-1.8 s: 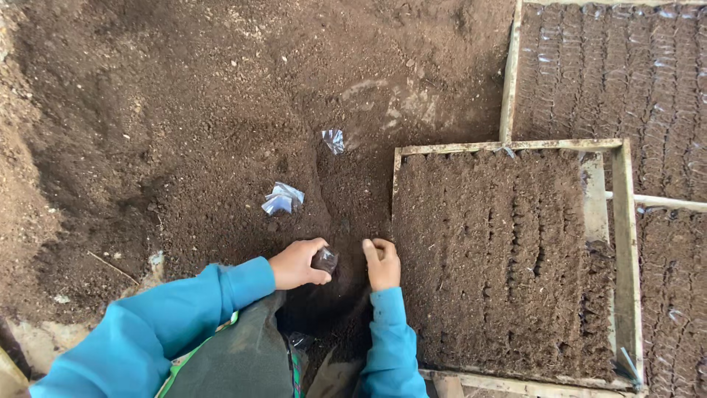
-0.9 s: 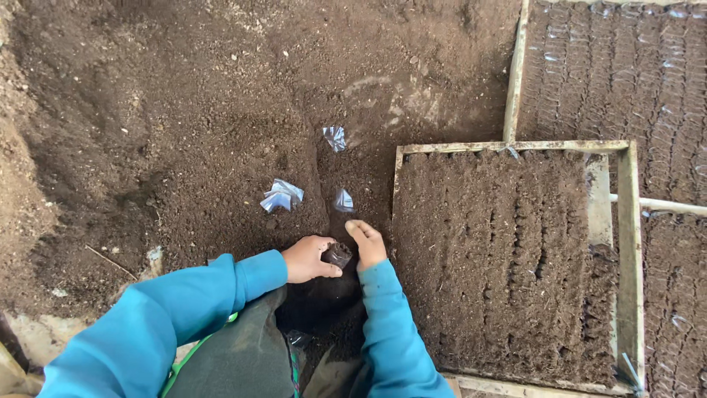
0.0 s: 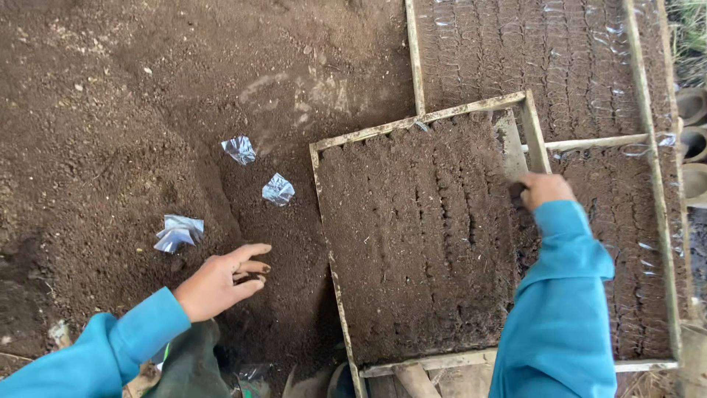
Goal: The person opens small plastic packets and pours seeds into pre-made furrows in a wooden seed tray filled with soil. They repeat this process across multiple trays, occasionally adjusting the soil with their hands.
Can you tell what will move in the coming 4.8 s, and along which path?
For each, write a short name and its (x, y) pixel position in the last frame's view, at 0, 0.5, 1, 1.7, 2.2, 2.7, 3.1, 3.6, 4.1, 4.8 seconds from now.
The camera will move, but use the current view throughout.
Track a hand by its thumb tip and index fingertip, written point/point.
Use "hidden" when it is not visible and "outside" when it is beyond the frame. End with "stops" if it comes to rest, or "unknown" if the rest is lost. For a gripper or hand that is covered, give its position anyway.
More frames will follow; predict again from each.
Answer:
small clear plastic bag: (278, 190) (278, 190) (246, 239) (215, 256) (254, 288) (259, 284) (252, 280) (257, 266) (246, 253) (246, 288)
left hand: (261, 285)/(271, 247) (249, 287)/(263, 261) (231, 261)/(215, 218) (199, 256)/(197, 256) (255, 284)/(256, 284) (257, 279)/(264, 282) (253, 268)/(258, 273) (256, 262)/(252, 258) (245, 259)/(251, 256) (241, 289)/(252, 258)
right hand: (526, 195)/(515, 189) (369, 189)/(383, 168) (260, 248)/(259, 249) (269, 177)/(273, 165) (266, 199)/(256, 211) (274, 203)/(265, 227) (262, 196)/(262, 195) (266, 187)/(277, 179) (264, 243)/(254, 222) (242, 300)/(243, 258)

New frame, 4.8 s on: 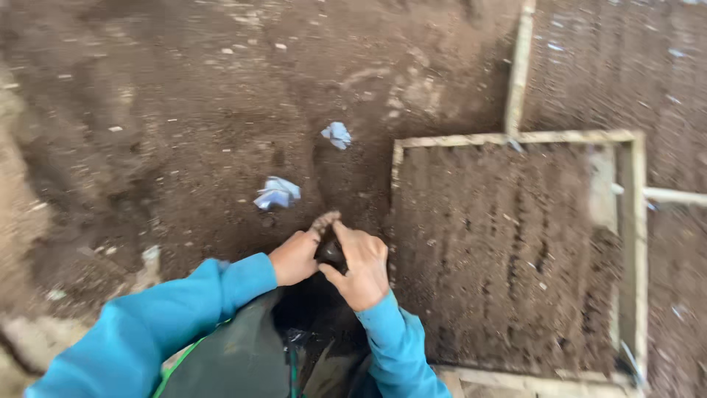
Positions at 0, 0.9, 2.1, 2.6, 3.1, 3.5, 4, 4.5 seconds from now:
small clear plastic bag: (330, 253) (591, 232) hidden hidden hidden hidden hidden hidden
small clear plastic bag: hidden (273, 192) (315, 238) (337, 236) (324, 236) (320, 257) (323, 249) (442, 247)
left hand: (330, 252)/(341, 228) (276, 198)/(270, 190) (320, 222)/(322, 227) (340, 242)/(338, 240) (322, 231)/(324, 228) (324, 275)/(325, 244) (329, 264)/(324, 263) (329, 268)/(345, 215)
right hand: (323, 263)/(335, 225) (594, 225)/(598, 226) (323, 154)/(330, 161) (358, 172)/(370, 166) (367, 204)/(356, 193) (349, 242)/(373, 225) (333, 232)/(330, 227) (453, 253)/(450, 237)

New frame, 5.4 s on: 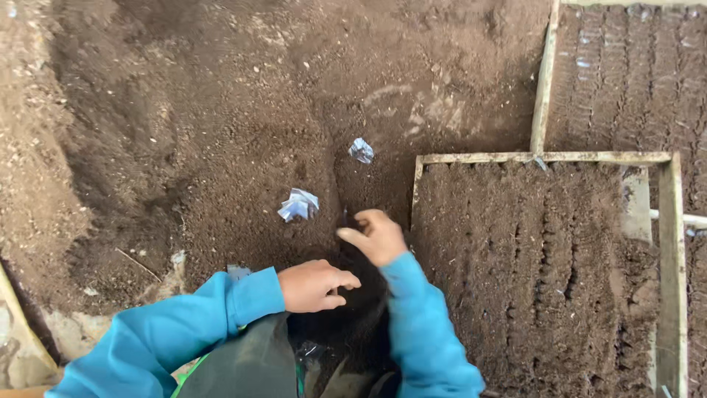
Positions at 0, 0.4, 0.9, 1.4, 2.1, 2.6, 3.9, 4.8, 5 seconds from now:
small clear plastic bag: (345, 218) (343, 239) (298, 223) hidden hidden hidden (332, 263) (635, 242) (641, 226)
left hand: (343, 296)/(352, 286) (332, 239)/(329, 241) (291, 224)/(298, 227) (360, 257)/(357, 259) (351, 255)/(350, 255) (341, 248)/(345, 247) (337, 268)/(343, 249) (280, 216)/(280, 200) (289, 217)/(283, 207)
right hand: (341, 231)/(357, 216) (347, 248)/(344, 240) (359, 156)/(359, 141) (405, 188)/(382, 203) (365, 223)/(379, 200) (385, 243)/(410, 221) (338, 267)/(339, 265) (625, 242)/(618, 232) (646, 233)/(636, 216)

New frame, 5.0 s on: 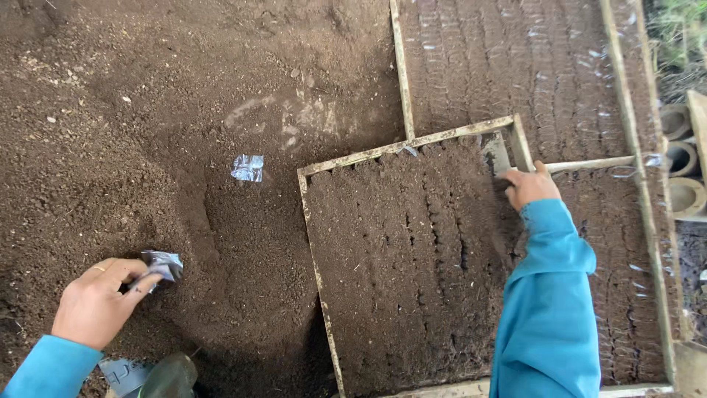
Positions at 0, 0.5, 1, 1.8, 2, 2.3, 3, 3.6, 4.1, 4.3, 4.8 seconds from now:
small clear plastic bag: (157, 271) (139, 280) (226, 295) (220, 313) (218, 317) (216, 324) (337, 286) hidden hidden hidden hidden
small clear plastic bag: hidden hidden hidden hidden hidden hidden hidden (152, 275) (218, 318) hidden hidden
left hand: (155, 281)/(143, 273) (125, 280)/(127, 271) (231, 290)/(236, 289) (236, 292)/(230, 295) (233, 297)/(231, 300) (233, 344)/(220, 299) (208, 298)/(206, 278) (138, 280)/(134, 272) (219, 304)/(223, 308) (223, 309)/(230, 304) (236, 292)/(235, 292)
right hand: (510, 189)/(500, 176) (363, 172)/(358, 149) (211, 194)/(229, 195) (243, 238)/(249, 228) (245, 290)/(243, 253) (239, 284)/(263, 247) (342, 290)/(336, 270) (496, 189)/(498, 172) (225, 222)/(245, 222) (230, 208)/(227, 209) (248, 231)/(235, 248)

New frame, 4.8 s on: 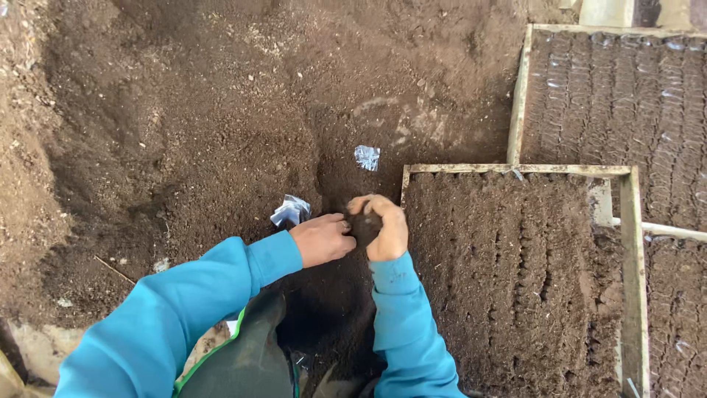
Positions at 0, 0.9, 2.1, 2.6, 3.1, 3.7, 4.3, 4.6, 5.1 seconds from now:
small clear plastic bag: hidden (334, 270) (357, 255) (600, 221) hidden hidden hidden hidden hidden
small clear plastic bag: hidden hidden hidden (283, 212) (291, 220) (350, 249) (347, 245) (346, 243) (336, 257)
left hand: (349, 247)/(346, 247) (349, 257)/(349, 258) (357, 266)/(368, 216) (282, 216)/(274, 213) (280, 217)/(283, 214) (338, 252)/(336, 251) (338, 250)/(335, 249) (345, 257)/(338, 254) (339, 255)/(340, 253)
right hand: (374, 200)/(360, 211) (356, 261)/(361, 223) (360, 265)/(364, 242) (600, 226)/(598, 209) (429, 174)/(439, 151) (361, 189)/(346, 195) (381, 193)/(369, 205) (355, 183)/(363, 180) (345, 260)/(346, 219)

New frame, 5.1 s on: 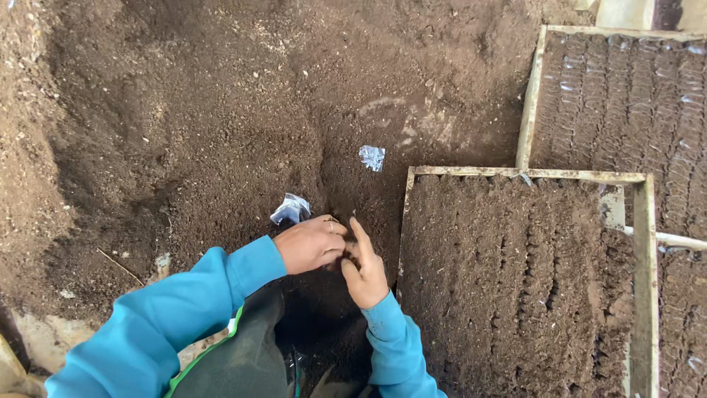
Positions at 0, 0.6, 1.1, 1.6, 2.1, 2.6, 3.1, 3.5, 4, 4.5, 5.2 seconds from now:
small clear plastic bag: (340, 256) (323, 262) (629, 232) hidden hidden hidden hidden hidden hidden hidden hidden
small clear plastic bag: hidden hidden (284, 213) (282, 214) (338, 253) (349, 239) (336, 258) (325, 274) (327, 261) (359, 263) (611, 220)
left hand: (344, 254)/(345, 252) (331, 268)/(331, 252) (278, 216)/(281, 206) (271, 215)/(274, 209) (340, 240)/(344, 245) (354, 251)/(347, 247) (342, 251)/(341, 250) (334, 292)/(334, 266) (326, 275)/(327, 267) (360, 272)/(363, 219) (282, 210)/(282, 209)
right hand: (349, 260)/(352, 218) (344, 263)/(329, 250) (637, 240)/(626, 226) (594, 217)/(603, 192) (340, 170)/(348, 181) (374, 201)/(377, 196) (378, 214)/(358, 207) (349, 269)/(357, 226) (341, 222)/(342, 219) (358, 272)/(360, 250) (608, 222)/(607, 211)

